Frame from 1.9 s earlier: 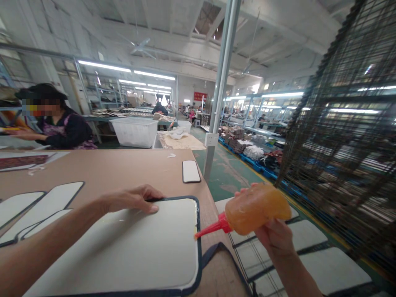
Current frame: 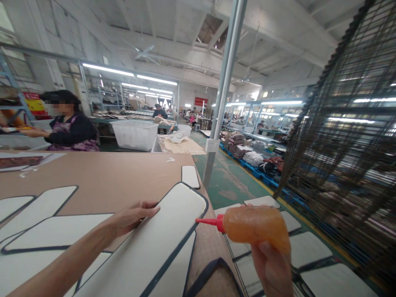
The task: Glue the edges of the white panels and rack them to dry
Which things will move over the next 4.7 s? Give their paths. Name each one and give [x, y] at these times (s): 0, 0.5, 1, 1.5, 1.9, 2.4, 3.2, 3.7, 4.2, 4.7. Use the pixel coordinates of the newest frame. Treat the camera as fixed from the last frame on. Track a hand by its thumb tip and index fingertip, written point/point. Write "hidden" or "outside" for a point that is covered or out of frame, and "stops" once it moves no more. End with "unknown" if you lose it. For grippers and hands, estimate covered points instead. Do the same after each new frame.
amber glue bottle with red nozzle: [252, 226] [245, 229] [242, 236] [239, 249] [236, 263] [232, 277] [247, 219] [230, 227] [225, 201] [207, 213]
long white panel with dark trim: [148, 247] [152, 251] [148, 256] [145, 256] [148, 244] [151, 237] [155, 236] [163, 236] [166, 235] [166, 238]
left hand: [161, 209]/[168, 208] [164, 208]/[169, 209] [164, 204]/[167, 208] [165, 197]/[166, 202] [166, 190]/[167, 194] [168, 183]/[164, 188] [164, 189]/[161, 192] [168, 200]/[170, 195] stops
right hand: [264, 237]/[269, 210] [255, 240]/[259, 207] [253, 249]/[256, 209] [252, 260]/[253, 216] [250, 282]/[249, 224] outside/[246, 234] [261, 222]/[260, 198] [239, 241]/[243, 211] [233, 211]/[242, 191] [210, 226]/[221, 200]

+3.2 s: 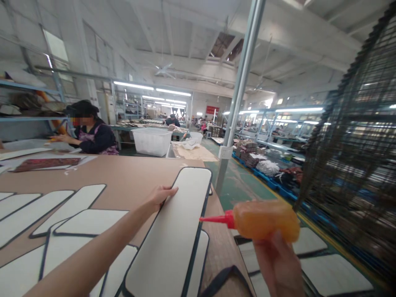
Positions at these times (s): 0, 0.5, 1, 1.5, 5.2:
amber glue bottle with red nozzle: [262, 220] [245, 228] [240, 204] [223, 213] hidden
long white panel with dark trim: [175, 231] [183, 231] [185, 232] [184, 234] hidden
left hand: [184, 189]/[180, 193] [188, 199]/[188, 195] [184, 199]/[184, 194] [184, 199]/[185, 196] unknown
right hand: [275, 222]/[275, 203] [254, 240]/[258, 215] [248, 212]/[256, 195] [227, 224]/[236, 203] unknown

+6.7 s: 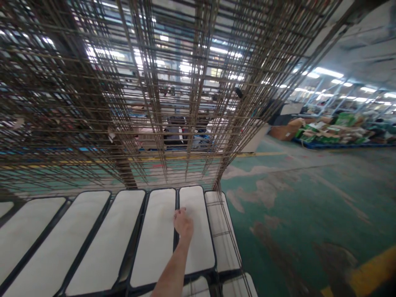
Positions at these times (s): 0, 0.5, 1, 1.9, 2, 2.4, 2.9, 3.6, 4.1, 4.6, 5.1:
left hand: [189, 211]/[184, 207] outside unknown

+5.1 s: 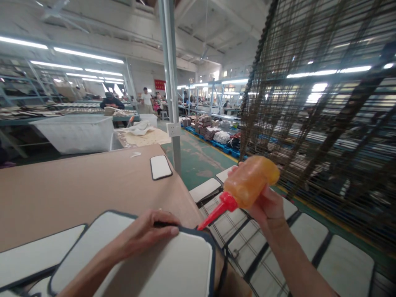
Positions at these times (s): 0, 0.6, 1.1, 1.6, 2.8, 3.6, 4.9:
amber glue bottle with red nozzle: [249, 183] [228, 192] [227, 193] [230, 197] [226, 204] [227, 214] [222, 190]
long white panel with dark trim: [161, 271] outside outside outside outside [74, 296] [128, 237]
left hand: [182, 232]/[183, 236] [156, 242]/[158, 247] [142, 244]/[145, 249] [136, 235]/[138, 240] [126, 220]/[125, 233] [118, 211]/[119, 226] [126, 201]/[134, 206]
right hand: [263, 184]/[248, 163] [241, 190]/[223, 163] [240, 193]/[222, 163] [243, 201]/[230, 166] [238, 208]/[225, 177] [243, 212]/[227, 180] [232, 198]/[236, 169]

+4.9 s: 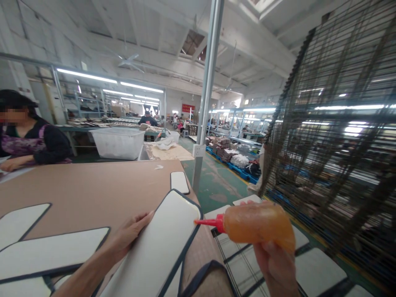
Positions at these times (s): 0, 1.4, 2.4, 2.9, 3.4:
amber glue bottle with red nozzle: [256, 224] [230, 236] [223, 255] hidden hidden
long white panel with dark trim: [155, 252] [141, 269] [142, 253] [148, 240] [148, 227]
left hand: [159, 213]/[162, 220] [153, 210]/[155, 215] [155, 193]/[153, 199] [153, 191]/[156, 193] [145, 188]/[149, 191]
right hand: [269, 236]/[271, 204] [240, 246]/[240, 206] [239, 267]/[227, 221] unknown

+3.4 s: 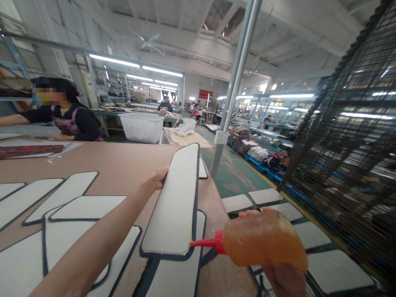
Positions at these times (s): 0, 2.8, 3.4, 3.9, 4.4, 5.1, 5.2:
amber glue bottle with red nozzle: hidden [230, 228] [289, 201] [287, 204] [300, 217] [310, 231] [309, 230]
long white panel with dark trim: [176, 200] [197, 211] [179, 215] [168, 223] [162, 226] [157, 224] [156, 224]
left hand: [173, 167]/[177, 170] [209, 187]/[211, 184] [192, 190]/[196, 188] [189, 195]/[199, 197] [185, 196]/[194, 199] [181, 194]/[189, 193] [180, 194]/[189, 194]

